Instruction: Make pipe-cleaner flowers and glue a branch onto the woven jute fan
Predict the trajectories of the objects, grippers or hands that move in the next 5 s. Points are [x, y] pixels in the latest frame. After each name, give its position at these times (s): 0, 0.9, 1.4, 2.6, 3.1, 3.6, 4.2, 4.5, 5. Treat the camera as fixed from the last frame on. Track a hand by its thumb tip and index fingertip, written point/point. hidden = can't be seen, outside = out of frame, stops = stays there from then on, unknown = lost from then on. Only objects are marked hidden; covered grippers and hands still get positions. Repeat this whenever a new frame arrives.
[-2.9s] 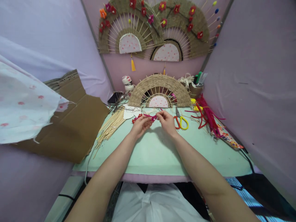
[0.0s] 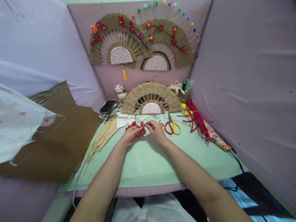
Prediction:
small red-handled scissors: [161, 124] [155, 125] [149, 127] [147, 131] [147, 130] [147, 131] [154, 125] [151, 127] [150, 130]
right hand: [146, 124]/[145, 126] [157, 129]/[155, 127] [150, 130]/[149, 127] [150, 133]/[148, 132] [150, 132]/[147, 130] [148, 135]/[148, 133] [153, 127]/[155, 124] [147, 127]/[148, 125] [151, 135]/[149, 131]

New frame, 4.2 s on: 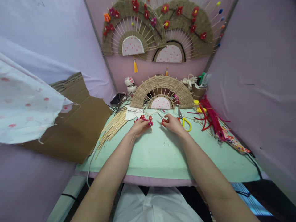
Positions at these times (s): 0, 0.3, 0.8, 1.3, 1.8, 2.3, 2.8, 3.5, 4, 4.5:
magenta pipe-cleaner flower: [150, 123] [151, 126] [148, 123] [150, 124] [149, 118] [149, 118] [148, 118] stops
small red-handled scissors: [163, 120] [159, 121] [158, 124] [158, 126] [157, 122] [157, 122] [155, 123] [153, 125] stops
left hand: [151, 122]/[150, 122] [153, 122]/[150, 123] [148, 118]/[147, 121] [150, 119]/[148, 122] [145, 116]/[147, 118] [150, 120]/[147, 115] [149, 120]/[147, 116] [146, 120]/[144, 117] stops
right hand: [162, 122]/[164, 119] [156, 121]/[157, 119] [159, 129]/[157, 125] [160, 129]/[157, 128] [158, 125]/[156, 124] [158, 125]/[156, 123] [156, 126]/[154, 125] [152, 128]/[152, 126] [150, 127]/[151, 124] [150, 127]/[151, 126]

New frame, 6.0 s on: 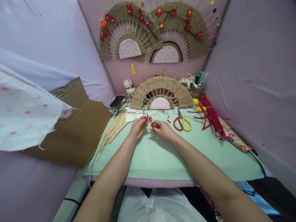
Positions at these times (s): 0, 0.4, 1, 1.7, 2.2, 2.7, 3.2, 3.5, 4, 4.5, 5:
magenta pipe-cleaner flower: [146, 119] [146, 119] [146, 120] [147, 119] [146, 118] [147, 120] [147, 121] [148, 122] [149, 121] [158, 126] [157, 125]
small red-handled scissors: [152, 126] [152, 126] [152, 127] [152, 127] [152, 128] [152, 128] [152, 128] [153, 129] [162, 121] [162, 119] [164, 119]
left hand: [147, 120]/[145, 119] [147, 120]/[145, 120] [147, 120]/[145, 120] [147, 120]/[145, 120] [146, 119]/[143, 119] [146, 120]/[144, 120] [148, 121]/[146, 122] [148, 122]/[146, 123] [149, 121]/[147, 121] [158, 127]/[158, 126] [157, 126]/[156, 126]
right hand: [150, 129]/[151, 128] [149, 129]/[151, 129] [149, 129]/[151, 130] [149, 129]/[150, 130] [149, 129]/[150, 132] [149, 129]/[152, 132] [149, 130]/[153, 133] [148, 131]/[155, 133] [157, 123]/[162, 121] [157, 119]/[160, 121] [160, 120]/[163, 120]

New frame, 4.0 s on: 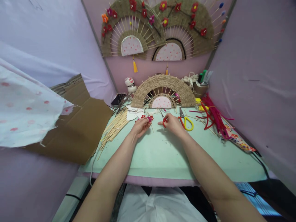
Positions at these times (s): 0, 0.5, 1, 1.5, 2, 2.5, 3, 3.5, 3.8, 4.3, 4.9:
magenta pipe-cleaner flower: [150, 119] [160, 125] [159, 124] [160, 123] [158, 122] [157, 122] [157, 125] [157, 127] [157, 127] [158, 128] [154, 122]
small red-handled scissors: [164, 120] [163, 117] [165, 117] [165, 117] [165, 117] [166, 116] [166, 116] [163, 117] [157, 115] [168, 117] [168, 117]
left hand: [150, 120]/[149, 119] [160, 126]/[159, 125] [158, 125]/[158, 125] [160, 125]/[158, 125] [158, 124]/[157, 124] [157, 123]/[157, 123] [160, 127]/[159, 124] [160, 126]/[160, 126] [154, 122]/[154, 122] [153, 128]/[159, 124] [155, 123]/[155, 122]
right hand: [158, 122]/[164, 120] [158, 118]/[162, 119] [162, 119]/[165, 119] [162, 119]/[165, 118] [161, 118]/[165, 116] [163, 118]/[165, 116] [161, 118]/[163, 118] [157, 118]/[160, 117] [157, 120]/[157, 115] [168, 120]/[168, 117] [157, 122]/[155, 121]

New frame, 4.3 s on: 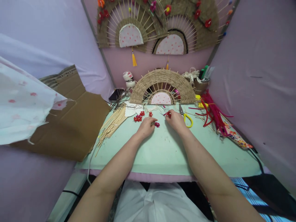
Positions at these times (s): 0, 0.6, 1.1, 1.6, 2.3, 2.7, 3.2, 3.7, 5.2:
magenta pipe-cleaner flower: [157, 125] [153, 119] [153, 118] [153, 119] [153, 120] [154, 121] [155, 117] [153, 117] [154, 120]
left hand: [152, 125]/[158, 121] [154, 119]/[154, 119] [153, 118]/[154, 117] [152, 117]/[153, 116] [153, 118]/[155, 116] [154, 120]/[156, 119] [156, 118]/[155, 116] [154, 118]/[153, 116] [155, 119]/[153, 118]
right hand: [167, 117]/[167, 114] [156, 118]/[154, 117] [157, 118]/[154, 116] [156, 119]/[152, 119] [157, 118]/[155, 118] stops

